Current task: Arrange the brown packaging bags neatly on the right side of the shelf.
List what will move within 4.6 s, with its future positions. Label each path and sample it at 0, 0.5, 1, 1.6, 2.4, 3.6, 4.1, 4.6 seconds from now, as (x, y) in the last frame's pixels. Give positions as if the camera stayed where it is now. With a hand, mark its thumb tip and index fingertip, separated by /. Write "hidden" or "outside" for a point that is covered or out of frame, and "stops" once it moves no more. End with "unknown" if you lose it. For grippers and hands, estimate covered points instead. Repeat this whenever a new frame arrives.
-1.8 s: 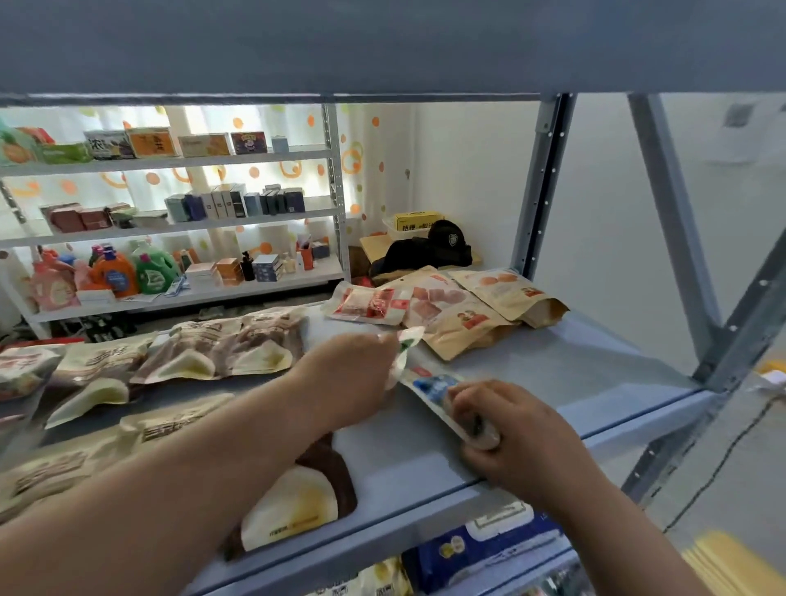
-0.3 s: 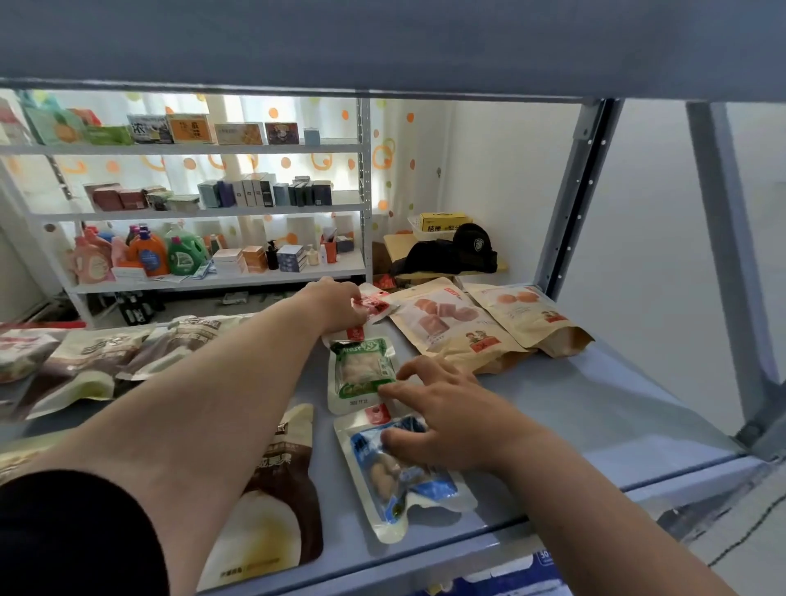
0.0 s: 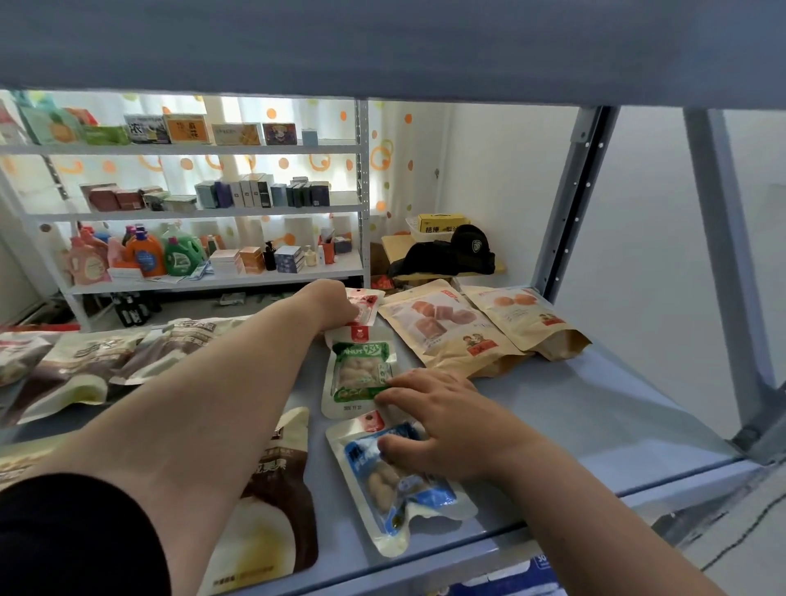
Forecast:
small red and white snack packet: (362, 306) (345, 306) stops
kraft pouch with round fruit balls picture: (526, 317) (517, 311) (560, 348) (579, 343) (562, 317) (548, 316) stops
kraft pouch with red fruit strips picture: (447, 326) (459, 335) (474, 339) (477, 323) (486, 252) (511, 228) (515, 223) (500, 254)
left hand: (353, 307)/(338, 310) (451, 309)/(445, 277) (493, 322)/(464, 315) (471, 319)/(441, 311) (467, 296)/(457, 269) (477, 319)/(480, 314) (468, 321)/(482, 314) (445, 329)/(442, 299)
right hand: (377, 434)/(371, 385) (518, 323)/(527, 298) (559, 383)/(590, 355) (577, 373)/(603, 354) (543, 376)/(571, 330) (541, 379)/(569, 307) (568, 367)/(562, 334) (568, 364)/(583, 327)

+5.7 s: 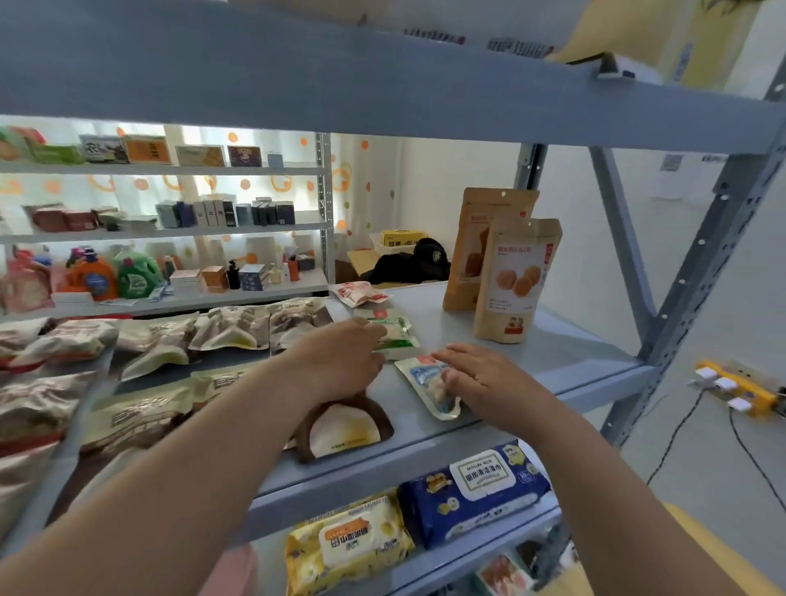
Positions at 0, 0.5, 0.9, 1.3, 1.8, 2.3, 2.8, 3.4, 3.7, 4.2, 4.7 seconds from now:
blue and white snack packet: (430, 383) (425, 383) (428, 380) (424, 386) (434, 373) (451, 372) stops
green and white snack packet: (393, 333) (424, 326) (412, 319) (412, 319) (419, 327) (409, 326) stops
small red and white snack packet: (359, 294) (359, 294) (376, 294) (393, 288) (385, 289) stops
brown and cream egg snack pouch: (344, 424) (344, 424) (344, 424) (344, 424) (344, 424) (321, 414) (343, 405) (362, 385) (378, 379) (381, 390) (381, 390)
brown and cream egg snack pouch: (298, 322) (298, 322) (298, 322) (298, 322) (298, 322) (307, 325) (336, 320) (329, 320) stops
brown and cream egg snack pouch: (231, 329) (231, 329) (231, 329) (231, 329) (231, 329) (231, 329) (231, 329) (241, 331) (247, 329) (259, 331) (256, 330)
brown and cream egg snack pouch: (233, 381) (233, 381) (233, 381) (233, 381) (233, 381) (233, 381) (233, 381) (233, 381) (233, 381) (249, 401) (269, 394)
brown and cream egg snack pouch: (133, 424) (133, 424) (133, 424) (133, 424) (133, 424) (133, 424) (133, 424) (133, 424) (133, 424) (133, 424) (114, 455)
left hand: (383, 350)/(387, 328) (417, 329)/(423, 316) (376, 293)/(370, 294) (394, 296)/(394, 299) (408, 315)/(402, 311) (307, 300)/(312, 286) (335, 323)/(331, 300) (251, 324)/(253, 306) (254, 322)/(257, 308) (262, 328)/(268, 311) (192, 327)/(210, 306)
right hand: (444, 366)/(430, 348) (434, 378)/(425, 340) (430, 342)/(416, 318) (416, 359)/(412, 332) (420, 374)/(416, 336) (320, 414)/(309, 362) (335, 413)/(321, 370) (285, 408)/(287, 365) (282, 399)/(283, 356) (219, 438)/(222, 389) (120, 465)/(124, 395)

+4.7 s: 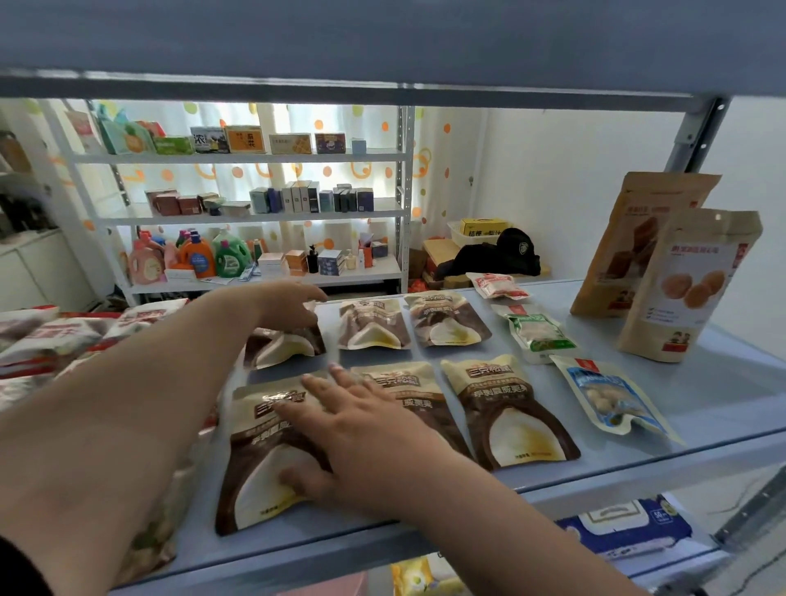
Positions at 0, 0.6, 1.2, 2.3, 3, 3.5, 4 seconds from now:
brown and cream egg snack pouch: (285, 340) (295, 338) hidden (297, 325) stops
brown and cream egg snack pouch: (411, 399) (411, 399) (392, 410) (423, 427) (417, 427) (362, 463) hidden
brown and cream egg snack pouch: (270, 452) (281, 449) (307, 456) (307, 456) (300, 419) (299, 436) (299, 436)
white and red dried longan packet: hidden hidden hidden (133, 501) (133, 501) (121, 508) (150, 493)
white and red dried longan packet: hidden hidden hidden (183, 392) (183, 392) (150, 405) (185, 384)
left hand: (313, 317)/(327, 296) (320, 325)/(330, 301) (374, 334)/(371, 301) (417, 335)/(419, 300) (352, 454)/(325, 401) (142, 578)/(144, 475) (133, 592)/(164, 504)
right hand: (281, 466)/(276, 390) (269, 451)/(269, 394) (368, 417)/(370, 371) (451, 400)/(441, 351) (408, 437)/(392, 380) (143, 413)/(123, 373) (176, 385)/(157, 359)

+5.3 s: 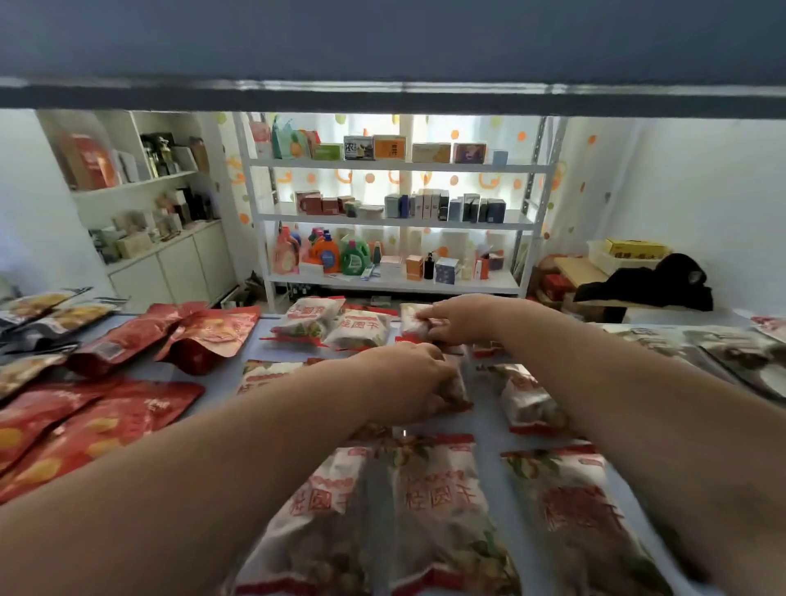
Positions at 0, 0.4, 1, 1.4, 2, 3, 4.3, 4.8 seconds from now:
white and red dried longan packet: (270, 375) (270, 375) (270, 375) (270, 375) (272, 419) (263, 398) stops
left hand: (447, 397)/(460, 381) (424, 369)/(439, 338) (297, 337)/(321, 307) (315, 318)/(317, 299) (289, 399)/(309, 367) (370, 556)/(360, 481) (246, 518)/(277, 415) (382, 358)/(385, 334)
right hand: (420, 333)/(412, 315) (415, 317)/(404, 299) (372, 336)/(359, 328) (347, 338)/(346, 323) (328, 394)/(324, 359) (425, 505)/(438, 435) (276, 546)/(303, 442) (441, 321)/(394, 313)

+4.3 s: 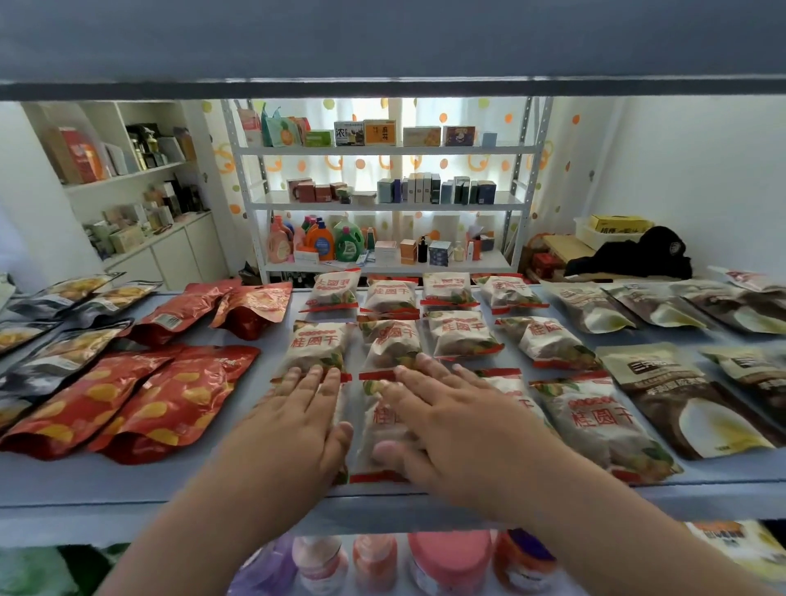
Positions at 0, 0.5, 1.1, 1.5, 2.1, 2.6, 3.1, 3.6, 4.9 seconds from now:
white and red dried longan packet: (448, 290) (445, 293) (433, 267) (451, 288) stops
white and red dried longan packet: (392, 342) (397, 355) (392, 358) (394, 359) (394, 354) (400, 352) (395, 354) (396, 355) (390, 345)
left hand: (348, 421)/(344, 357) (419, 313)/(415, 296) (421, 310)/(419, 297) (422, 310)/(417, 299) (367, 274)/(362, 256) (349, 299)/(338, 271) (357, 297)/(338, 280) (340, 282)/(339, 277) (359, 390)/(352, 351)
right hand: (376, 438)/(375, 372) (462, 283)/(419, 279) (437, 259)/(429, 254) (460, 272)/(459, 259) (410, 276)/(412, 259) (368, 303)/(363, 288) (358, 336)/(352, 321) (358, 336)/(353, 318) (394, 401)/(397, 359)

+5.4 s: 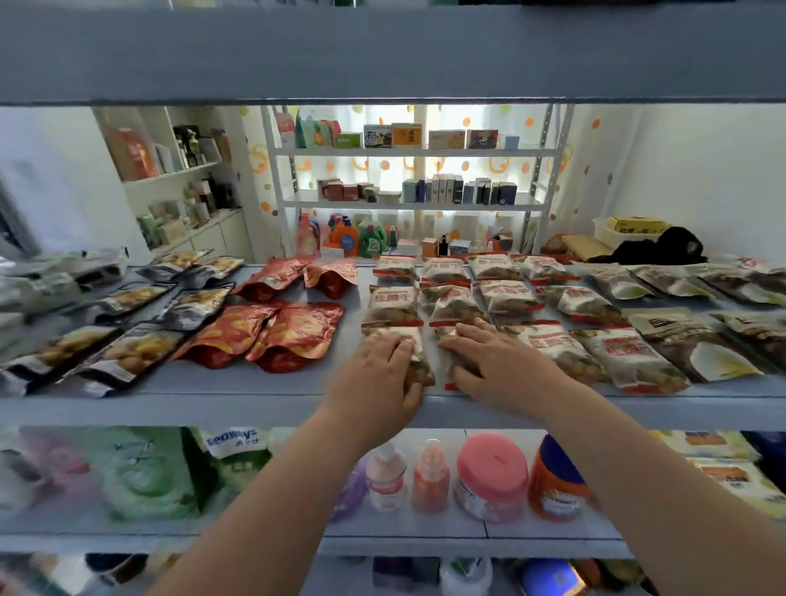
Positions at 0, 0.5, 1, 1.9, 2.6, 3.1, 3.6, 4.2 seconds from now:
red pouch with yellow chip pattern: (296, 335) (299, 330) (317, 336) (331, 346) (331, 346) (331, 346) (326, 346) (332, 331)
red pouch with yellow chip pattern: (226, 334) (226, 334) (236, 324) (241, 339) (241, 339) (241, 339) (243, 347) (252, 326)
left hand: (418, 381)/(407, 338) (303, 370)/(297, 332) (242, 362)/(251, 323) (292, 279)/(277, 254) (290, 268)/(289, 257) (290, 274)/(290, 260) (254, 297)/(263, 294) (256, 354)/(269, 320)
right hand: (449, 366)/(438, 336) (300, 311)/(288, 294) (288, 325)/(293, 318) (313, 276)/(318, 264) (312, 269)/(322, 261) (310, 268)/(324, 257) (279, 307)/(294, 293) (286, 338)/(306, 309)

